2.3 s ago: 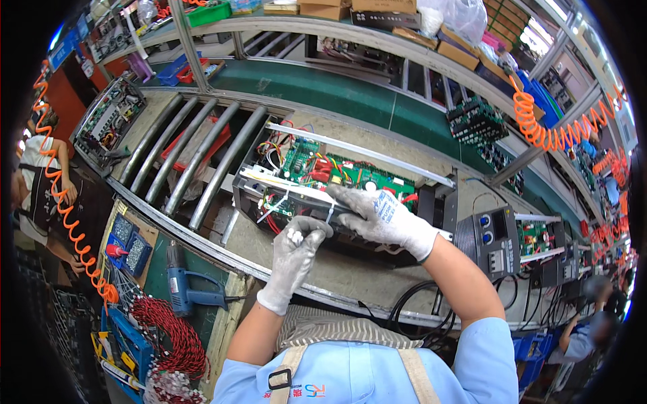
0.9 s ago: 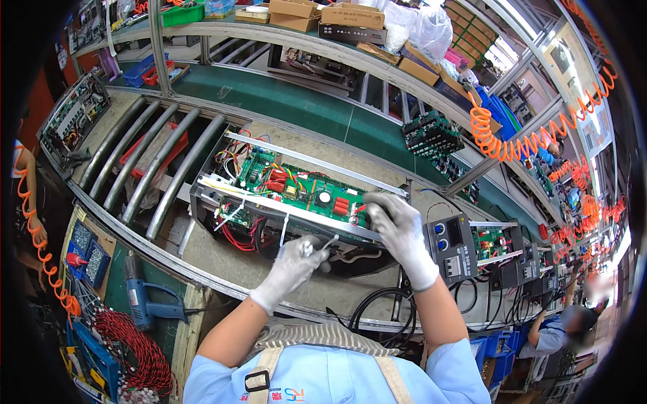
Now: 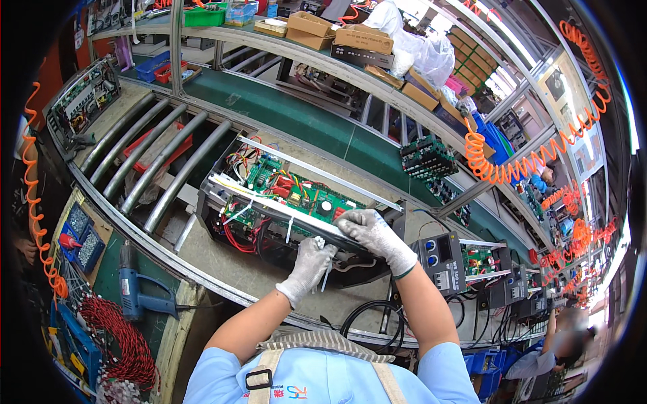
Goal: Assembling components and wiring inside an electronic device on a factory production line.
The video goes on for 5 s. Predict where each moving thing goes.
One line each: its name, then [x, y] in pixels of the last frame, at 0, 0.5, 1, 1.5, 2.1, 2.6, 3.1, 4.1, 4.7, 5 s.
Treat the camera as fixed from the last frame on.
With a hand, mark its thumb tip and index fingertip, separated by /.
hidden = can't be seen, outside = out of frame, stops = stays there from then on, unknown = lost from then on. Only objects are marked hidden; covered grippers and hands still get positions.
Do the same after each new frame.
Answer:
bunch of white cable ties: [318, 242] [315, 264] [313, 252] [309, 255] [309, 257] [313, 259] [254, 263] [287, 311] [256, 265] [263, 262]
white cable tie: [327, 275] [346, 252] [350, 248] [351, 248] [352, 244] [348, 243] [352, 240] [342, 251] stops
white cable tie: hidden hidden hidden hidden hidden hidden hidden [308, 317] [293, 282] [286, 265]
left hand: [335, 245]/[334, 251] [332, 257]/[333, 249] [334, 254]/[334, 252] [333, 258]/[333, 254] [332, 257]/[333, 254] [328, 257]/[322, 245] [267, 272]/[264, 271] [289, 311]/[300, 297] [252, 209]/[261, 211] [256, 209]/[262, 209]
right hand: [343, 223]/[339, 223] [349, 260]/[351, 250] [349, 249]/[349, 244] [343, 255]/[345, 247] [341, 255]/[344, 244] [334, 268]/[334, 263] [328, 261]/[327, 261] [319, 312]/[318, 309] [314, 246]/[315, 237] [295, 234]/[297, 230]

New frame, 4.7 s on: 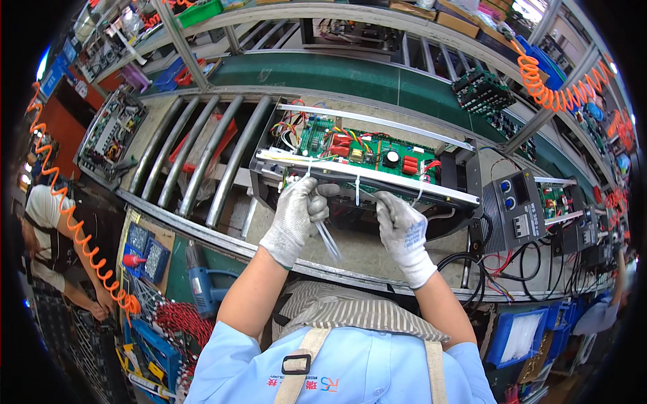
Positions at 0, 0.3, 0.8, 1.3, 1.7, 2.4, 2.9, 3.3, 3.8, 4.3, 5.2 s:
bunch of white cable ties: [326, 236] [332, 231] [319, 208] [335, 198] [335, 207] [330, 223] [356, 212] [315, 231] [348, 272] [317, 252] [309, 230]
white cable tie: [366, 248] [357, 231] [340, 201] [342, 202] [341, 206] [349, 205] [342, 203] [334, 201] [349, 206] stops
white cable tie: hidden hidden hidden hidden hidden hidden hidden hidden hidden [340, 246] [325, 222]
left hand: [311, 179]/[320, 179] [316, 178]/[321, 177] [331, 204]/[334, 194] [332, 204]/[331, 197] [334, 203]/[335, 194] [346, 215]/[334, 207] [363, 210]/[354, 211] [332, 217]/[345, 214] [344, 270]/[344, 264] [323, 245]/[327, 238] [319, 230]/[319, 225]
right hand: [382, 206]/[382, 196] [361, 196]/[363, 191] [344, 202]/[347, 200] [344, 211]/[348, 200] [348, 225]/[344, 217] [367, 212]/[360, 193] [357, 210]/[363, 215] [354, 275]/[347, 259] [365, 275]/[365, 259] [367, 242]/[361, 236] [335, 226]/[342, 219]

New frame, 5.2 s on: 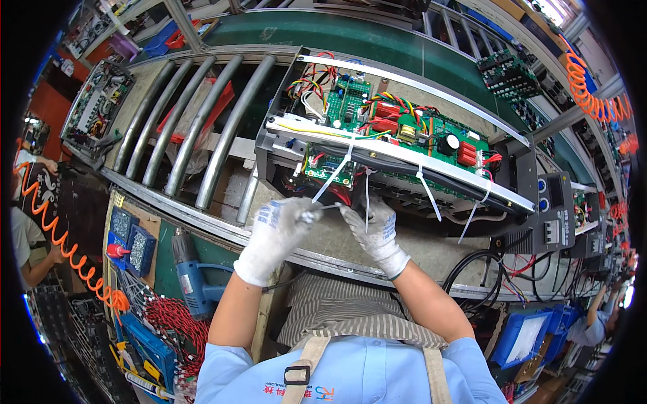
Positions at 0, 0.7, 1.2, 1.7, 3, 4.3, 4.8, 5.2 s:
bunch of white cable ties: [308, 216] [332, 225] [328, 219] [337, 221] hidden hidden [335, 242] [336, 223]
white cable tie: [329, 207] [354, 214] [370, 228] [357, 229] [360, 227] [376, 230] stops
left hand: [321, 217]/[321, 210] [340, 220]/[338, 208] [346, 219]/[341, 215] [349, 226]/[345, 217] [363, 274]/[373, 257] [333, 211]/[336, 201] [345, 227]/[340, 224] [341, 218]/[342, 213]
right hand: [339, 211]/[347, 203] [368, 213]/[369, 201] [369, 213]/[365, 205] [364, 223]/[365, 213] [360, 270]/[358, 258] [364, 214]/[359, 211] [358, 212]/[367, 200] [361, 222]/[362, 216]

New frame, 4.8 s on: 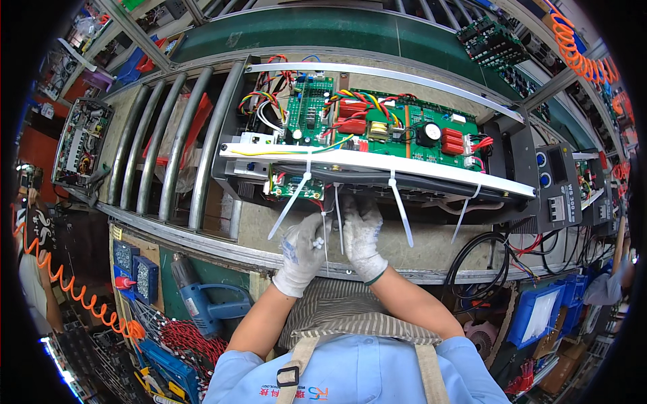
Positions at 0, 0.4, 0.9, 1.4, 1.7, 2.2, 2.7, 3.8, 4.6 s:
bunch of white cable ties: [318, 242] [319, 222] [325, 225] [326, 224] [330, 224] [318, 215] [323, 212] hidden hidden
left hand: [327, 226]/[322, 223] [323, 216]/[322, 212] [337, 216]/[333, 210] [331, 224]/[338, 205] [339, 221]/[343, 206] [340, 213]/[337, 206] [340, 210]/[321, 210] [330, 212]/[328, 205] [392, 257]/[398, 245]
right hand: [342, 207]/[350, 193] [344, 218]/[345, 211] [352, 213]/[351, 209] [355, 210]/[360, 207] [357, 209]/[363, 206] [354, 209]/[359, 206] [337, 237]/[336, 230] [362, 203]/[367, 188] [396, 255]/[392, 250]

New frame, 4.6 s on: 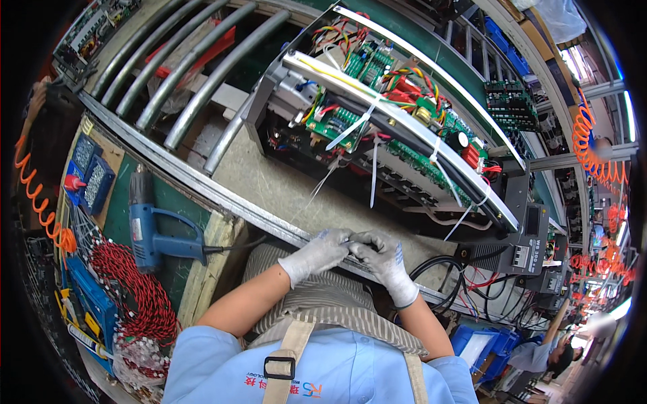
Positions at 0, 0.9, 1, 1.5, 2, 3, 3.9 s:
left hand: [346, 249]/[354, 240] [335, 194]/[329, 195] [343, 184]/[341, 185] [352, 196]/[349, 189] [346, 209]/[356, 199] [327, 199]/[331, 177] [331, 238]/[338, 228]
right hand: [353, 247]/[351, 241] [354, 191]/[360, 169] [359, 197]/[362, 178] [379, 189]/[375, 184] [371, 205]/[372, 198] [356, 210]/[357, 205] [363, 252]/[363, 249]

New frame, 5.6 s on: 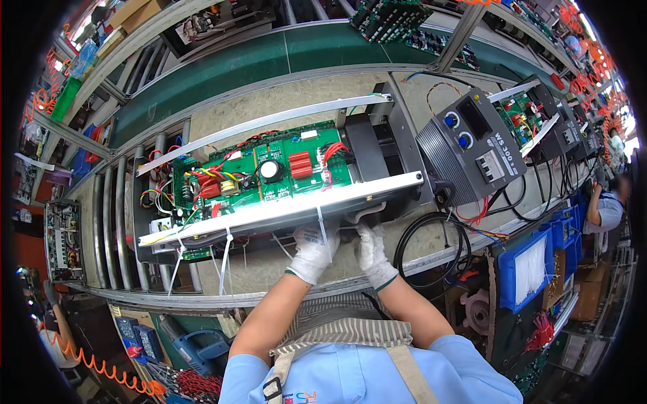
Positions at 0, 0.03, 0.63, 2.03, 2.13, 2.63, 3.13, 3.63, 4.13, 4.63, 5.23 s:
open welding machine chassis with green circuit board: [275, 184] [275, 184] [275, 184] [275, 184] [275, 184] [275, 184] [275, 184] [275, 184] [278, 179] [253, 176] [251, 181]
white cable tie: [347, 228] [347, 228] [350, 236] [375, 228] [376, 226] [377, 231] [370, 224] hidden hidden hidden hidden
left hand: [333, 232]/[335, 212] [333, 231]/[335, 211] [336, 238]/[339, 220] [358, 228]/[352, 210] [362, 227]/[358, 210] [371, 232]/[358, 209] [366, 221]/[354, 209] [349, 244]/[344, 236] [180, 189]/[170, 182] [163, 232]/[162, 220] [216, 306]/[194, 304]
right hand: [354, 221]/[358, 207] [354, 222]/[357, 207] [367, 217]/[362, 208] [382, 230]/[381, 228] [383, 230]/[382, 228] [378, 234]/[378, 232] [378, 241]/[380, 238] [437, 224]/[430, 215] [451, 230]/[447, 248] [393, 219]/[389, 210] [303, 70]/[300, 57]

